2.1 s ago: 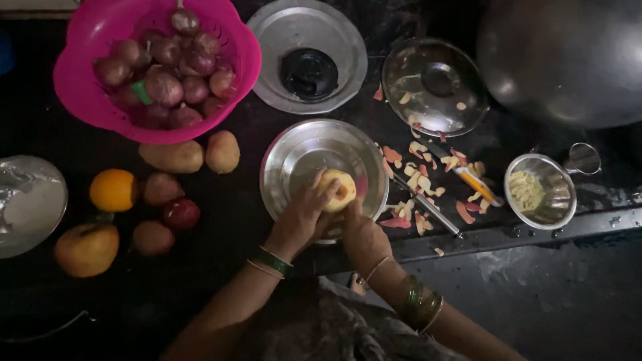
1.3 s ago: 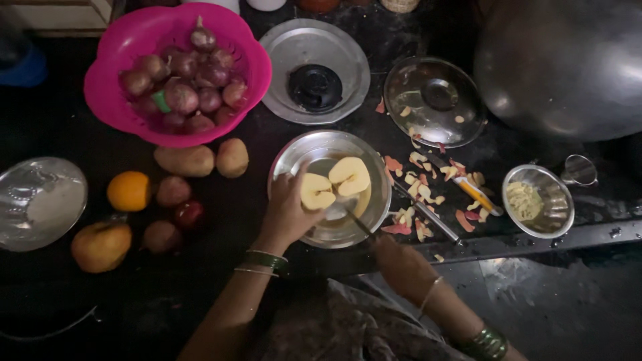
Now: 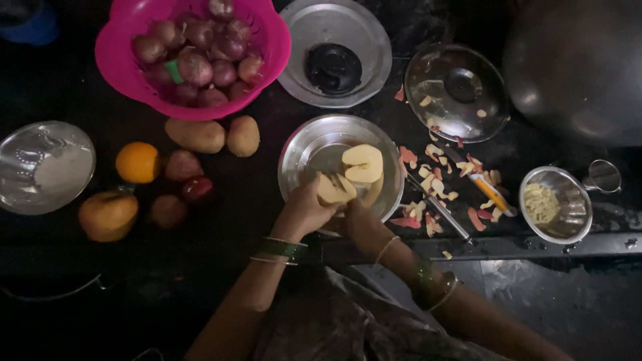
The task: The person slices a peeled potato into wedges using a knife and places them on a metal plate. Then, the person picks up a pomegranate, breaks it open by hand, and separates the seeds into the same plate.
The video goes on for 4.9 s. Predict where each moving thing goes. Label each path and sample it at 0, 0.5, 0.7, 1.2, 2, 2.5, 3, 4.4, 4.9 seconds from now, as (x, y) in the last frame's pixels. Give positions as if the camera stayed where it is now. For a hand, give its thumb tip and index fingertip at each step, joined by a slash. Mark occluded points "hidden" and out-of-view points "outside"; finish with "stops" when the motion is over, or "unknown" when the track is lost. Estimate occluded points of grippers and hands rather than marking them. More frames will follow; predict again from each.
small knife with pink handle: (345, 191) (349, 212) (350, 221) (375, 202) (350, 201) (360, 196) (361, 186) (358, 214) (360, 206)
left hand: (341, 210)/(317, 177) (338, 203)/(315, 173) (339, 202)/(313, 168) (341, 187)/(324, 178) (342, 214)/(323, 186) (347, 212)/(339, 162) (344, 206)/(325, 156) (339, 200)/(321, 160) (333, 216)/(317, 184)
right hand: (339, 222)/(346, 213) (347, 225)/(347, 217) (372, 252)/(374, 244) (384, 233)/(381, 227) (356, 231)/(362, 226) (367, 226)/(366, 222) (369, 220)/(368, 212) (381, 243)/(375, 236) (368, 239)/(370, 206)

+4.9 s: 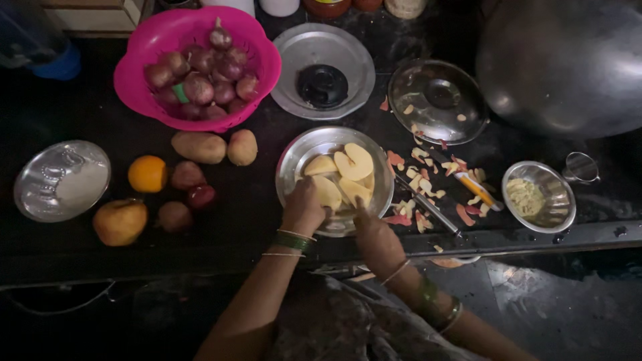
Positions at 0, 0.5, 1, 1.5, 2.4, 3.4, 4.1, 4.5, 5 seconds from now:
small knife with pink handle: (352, 199) (332, 188) (332, 186) (365, 211) (356, 205) (323, 185) (367, 222) (378, 207) (387, 177)
peeled potato piece: (326, 193) (319, 183) (319, 176) (320, 185) (315, 173) (318, 171) stops
left hand: (328, 209)/(312, 180) (327, 201)/(313, 164) (321, 188)/(311, 163) (332, 199)/(314, 163) (309, 166)/(310, 164) (316, 175)/(307, 164) (351, 178)/(354, 175) (341, 182)/(347, 172) (341, 182)/(345, 185)
right hand: (361, 229)/(362, 198) (344, 219)/(338, 186) (349, 214)/(339, 183) (385, 235)/(369, 211) (372, 237)/(367, 208) (327, 219)/(327, 184) (390, 255)/(375, 218) (392, 232)/(394, 223) (389, 192)/(393, 192)

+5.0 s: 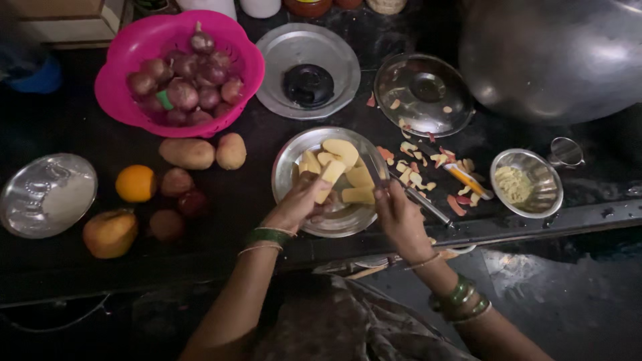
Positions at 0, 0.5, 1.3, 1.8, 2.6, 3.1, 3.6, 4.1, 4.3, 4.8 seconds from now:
small knife with pink handle: (374, 175) (351, 163) (421, 168) (363, 193) (351, 202) (326, 213) (351, 191) (358, 176) (361, 178) (383, 193)
peeled potato piece: (341, 151) (341, 151) (341, 151) (341, 151) (341, 151) (331, 144) (296, 163) (336, 172) (353, 179) (384, 197)
left hand: (330, 183)/(335, 185) (330, 175)/(356, 174) (323, 194)/(320, 198) (323, 196)/(317, 181) (312, 153)/(309, 142) (337, 158)/(339, 129) (296, 154)/(306, 151) (316, 154)/(342, 154) (329, 158)/(357, 162) (348, 175)/(367, 168)
right hand: (377, 191)/(382, 190) (338, 198)/(368, 188) (425, 176)/(439, 180) (372, 215)/(363, 190) (371, 235)/(358, 208) (339, 234)/(336, 222) (354, 205)/(356, 194) (365, 202)/(361, 206) (367, 205)/(363, 213) (385, 220)/(382, 226)

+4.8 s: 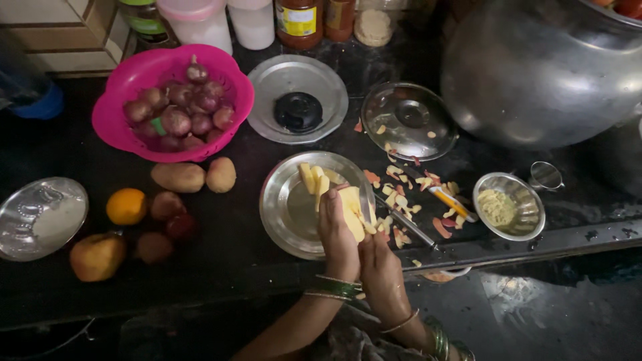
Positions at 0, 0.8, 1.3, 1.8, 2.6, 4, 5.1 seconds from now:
small knife with pink handle: (366, 211) (366, 209) (397, 204) (428, 192) (395, 217) (406, 186) (408, 178)
peeled potato piece: (351, 213) (365, 214) (389, 200) (403, 194) (378, 191) (375, 196) (373, 198)
left hand: (329, 193)/(348, 186) (343, 191)/(356, 190) (386, 176)/(387, 178) (388, 169)/(399, 177) (352, 165)/(376, 167) (354, 165)/(378, 176) (353, 171)/(377, 180)
right hand: (368, 237)/(367, 243) (370, 240)/(365, 257) (404, 223)/(400, 235) (401, 211)/(405, 214) (397, 231)/(401, 234) (392, 211)/(400, 195) (390, 203)/(391, 195)

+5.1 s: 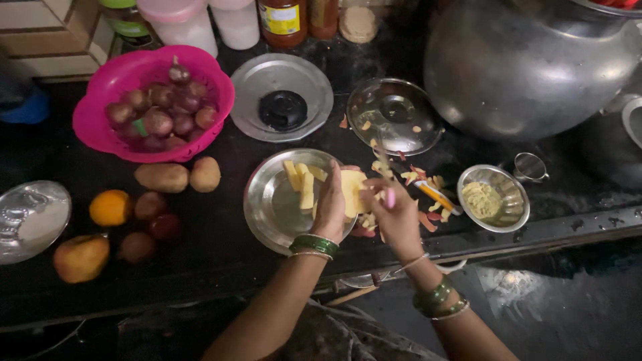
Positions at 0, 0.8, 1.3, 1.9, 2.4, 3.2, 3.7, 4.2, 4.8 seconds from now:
small knife with pink handle: (385, 170) (357, 201) (346, 204) (348, 213) (326, 191) (293, 203) (295, 214) (294, 213) (297, 205)
peeled potato piece: (351, 192) (336, 176) (334, 178) (253, 199) (286, 198) (298, 199) (292, 197) (284, 186) (287, 190)
left hand: (331, 166)/(357, 174) (306, 154)/(336, 154) (314, 157)/(333, 155) (258, 194)/(248, 185) (288, 199)/(285, 188) (295, 196)/(286, 184) (295, 194)/(283, 181) (285, 201)/(281, 186) (278, 198)/(283, 188)
right hand: (368, 196)/(370, 188) (370, 226)/(367, 235) (359, 230)/(350, 245) (357, 237)/(352, 220) (335, 223)/(333, 195) (300, 246)/(296, 205) (303, 250)/(295, 213) (313, 257)/(303, 216) (310, 227)/(302, 197)

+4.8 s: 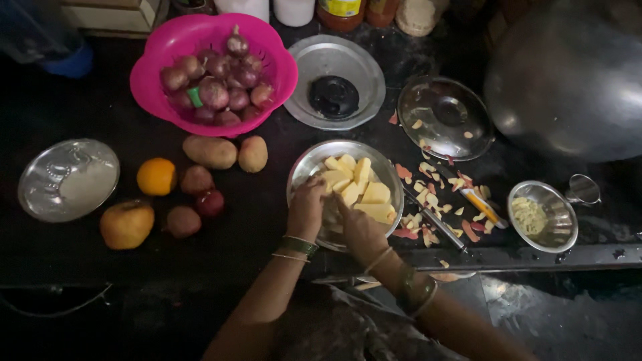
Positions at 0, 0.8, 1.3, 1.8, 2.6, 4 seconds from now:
small knife with pink handle: (337, 199) (419, 198) (429, 202) (383, 203) (355, 218) (347, 241)
left hand: (320, 188)/(325, 179) (339, 207)/(343, 193) (368, 201)/(373, 197) (328, 184)/(325, 177) (346, 224)/(338, 202) (359, 184)/(361, 170)
right hand: (348, 222)/(343, 191) (427, 223)/(428, 199) (439, 228)/(438, 225) (378, 233)/(374, 230) (373, 252)/(364, 223) (372, 267)/(353, 238)

